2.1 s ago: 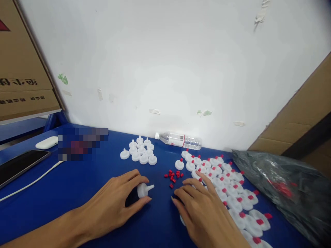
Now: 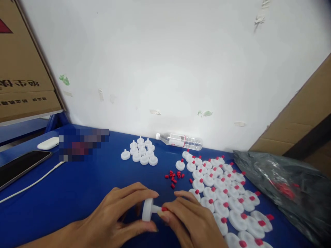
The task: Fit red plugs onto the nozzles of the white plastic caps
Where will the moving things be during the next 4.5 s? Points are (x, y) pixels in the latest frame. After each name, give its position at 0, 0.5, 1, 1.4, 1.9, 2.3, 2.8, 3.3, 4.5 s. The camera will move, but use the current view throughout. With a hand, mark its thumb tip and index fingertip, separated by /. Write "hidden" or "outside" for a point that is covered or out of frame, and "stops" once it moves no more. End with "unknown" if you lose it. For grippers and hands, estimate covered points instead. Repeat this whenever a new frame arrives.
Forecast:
white plastic nozzle cap: (148, 209) (147, 230) (154, 215) (159, 208) (161, 214) stops
white plastic nozzle cap: (144, 160) (144, 160) (144, 160) (144, 160) (147, 168) (143, 181) (144, 181) (147, 187) (152, 208)
small red plug: hidden hidden hidden hidden hidden hidden hidden (173, 186) (162, 213)
left hand: (153, 230)/(157, 198) outside/(160, 212) (149, 229)/(156, 192) (138, 173)/(143, 151) (140, 178)/(148, 163) (144, 184)/(146, 178) (144, 184)/(150, 170) (147, 192)/(159, 174) (153, 222)/(160, 203)

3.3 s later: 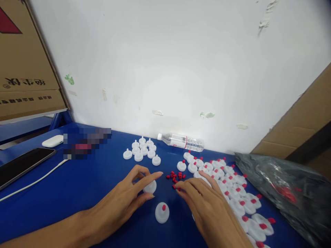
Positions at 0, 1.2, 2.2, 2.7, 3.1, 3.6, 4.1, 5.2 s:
white plastic nozzle cap: (149, 186) (154, 208) (152, 219) (151, 232) (166, 216) (179, 201) (180, 215) (180, 215)
white plastic nozzle cap: (156, 161) (156, 161) (156, 161) (156, 161) (156, 161) (156, 161) (156, 161) (151, 177)
small red plug: (175, 187) (164, 212) (166, 223) (167, 229) (176, 214) (184, 200) (183, 208) hidden
left hand: (149, 191)/(161, 174) (156, 221)/(162, 203) (157, 236)/(160, 204) (150, 247)/(159, 212) unknown
right hand: (191, 191)/(175, 189) (169, 212)/(164, 213) (165, 220)/(166, 228) (164, 234)/(167, 238) (163, 235)/(167, 240) (182, 196)/(186, 210) (183, 193)/(175, 194) (177, 199)/(173, 198)

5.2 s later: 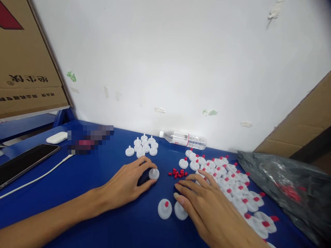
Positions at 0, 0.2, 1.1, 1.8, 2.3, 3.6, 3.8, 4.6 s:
white plastic nozzle cap: (154, 174) (154, 172) (156, 178) (156, 179) (157, 180) (159, 205) (158, 211) (179, 178)
small red plug: hidden hidden hidden (178, 210) hidden (173, 205) (173, 209) (190, 182)
left hand: (155, 177)/(158, 170) (155, 177)/(158, 168) (157, 184)/(163, 175) (156, 185)/(163, 175) (155, 186)/(164, 176) (163, 224)/(166, 191) (160, 229)/(167, 194) (143, 166)/(147, 148)
right hand: (179, 195)/(175, 194) (178, 196)/(174, 198) (180, 203)/(177, 212) (175, 215)/(171, 204) (199, 203)/(170, 191) (173, 205)/(175, 211) (173, 211)/(174, 221) (191, 183)/(186, 183)

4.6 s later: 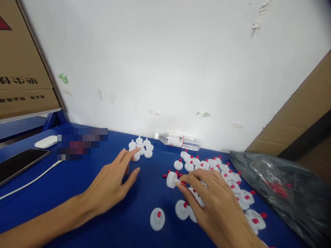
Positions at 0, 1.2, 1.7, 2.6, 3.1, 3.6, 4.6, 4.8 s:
white plastic nozzle cap: (172, 180) (167, 194) stops
white plastic nozzle cap: (136, 156) (142, 172) (142, 176) (147, 191) (150, 196) (149, 191) (150, 197) (150, 200)
small red plug: (183, 183) (169, 189) stops
small red plug: hidden hidden hidden hidden hidden hidden (172, 199) (165, 203)
left hand: (137, 169)/(142, 151) (142, 175)/(146, 167) (143, 178)/(149, 167) (147, 198)/(158, 175) (150, 206)/(159, 187) (149, 200)/(157, 181) (150, 207)/(157, 187) (151, 212)/(157, 186)
right hand: (184, 184)/(180, 185) (187, 184)/(176, 178) (188, 187)/(178, 192) (190, 192)/(169, 187) (176, 197)/(163, 198) (175, 216)/(173, 212) (171, 203)/(168, 200) (167, 205)/(166, 206)

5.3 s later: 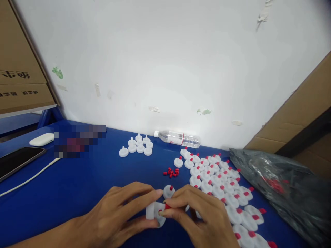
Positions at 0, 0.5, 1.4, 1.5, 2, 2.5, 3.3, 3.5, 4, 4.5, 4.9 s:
white plastic nozzle cap: (169, 192) (169, 192) (169, 192) (168, 199) hidden hidden hidden hidden hidden hidden hidden
white plastic nozzle cap: (152, 210) (149, 222) (151, 192) (155, 194) (161, 198) hidden hidden hidden hidden hidden hidden
white plastic nozzle cap: (124, 152) (124, 152) (124, 152) (124, 152) (124, 152) (124, 152) (123, 152) (134, 164) (138, 174) (147, 184) (152, 202)
small red plug: (168, 206) (164, 217) (153, 185) (156, 189) (162, 194) hidden hidden hidden hidden hidden hidden
left hand: (149, 225)/(156, 196) (144, 230)/(156, 206) (150, 194)/(156, 187) (151, 198)/(157, 192) (145, 186)/(156, 183) (144, 186)/(154, 190) (132, 162)/(132, 143) (135, 168)/(141, 152) (140, 175)/(145, 162) (146, 189)/(157, 180) (153, 212)/(164, 195)
right hand: (165, 211)/(166, 210) (158, 218)/(168, 225) (165, 205)/(160, 185) (158, 217)/(156, 183) (154, 226)/(152, 204) (187, 193)/(182, 194) (183, 184)/(177, 170) (181, 186)/(175, 175) (184, 184)/(180, 183) (185, 187)/(176, 191) (170, 198)/(165, 199)

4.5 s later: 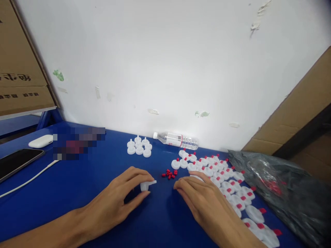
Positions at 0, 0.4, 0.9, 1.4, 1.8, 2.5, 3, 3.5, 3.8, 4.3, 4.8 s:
white plastic nozzle cap: (145, 185) (151, 203) (152, 206) (153, 215) (152, 204) (149, 218) (168, 196) (183, 188) hidden hidden hidden
small red plug: hidden (167, 201) (167, 208) (167, 216) (165, 203) (162, 216) hidden hidden hidden hidden hidden
left hand: (145, 191)/(155, 181) (151, 213)/(162, 196) (152, 216)/(165, 200) (155, 230)/(162, 201) (153, 218)/(159, 192) (147, 232)/(155, 212) (142, 178)/(148, 162) (139, 165)/(145, 149) (136, 166)/(147, 149) (136, 167)/(146, 149) (142, 166)/(151, 154)
right hand: (184, 188)/(174, 193) (169, 200)/(164, 201) (169, 200)/(164, 209) (173, 204)/(165, 219) (168, 206)/(159, 204) (172, 210)/(170, 228) (180, 197)/(169, 197) (180, 185)/(176, 180) (176, 188)/(172, 181) (177, 186)/(176, 190) (179, 187)/(168, 186)

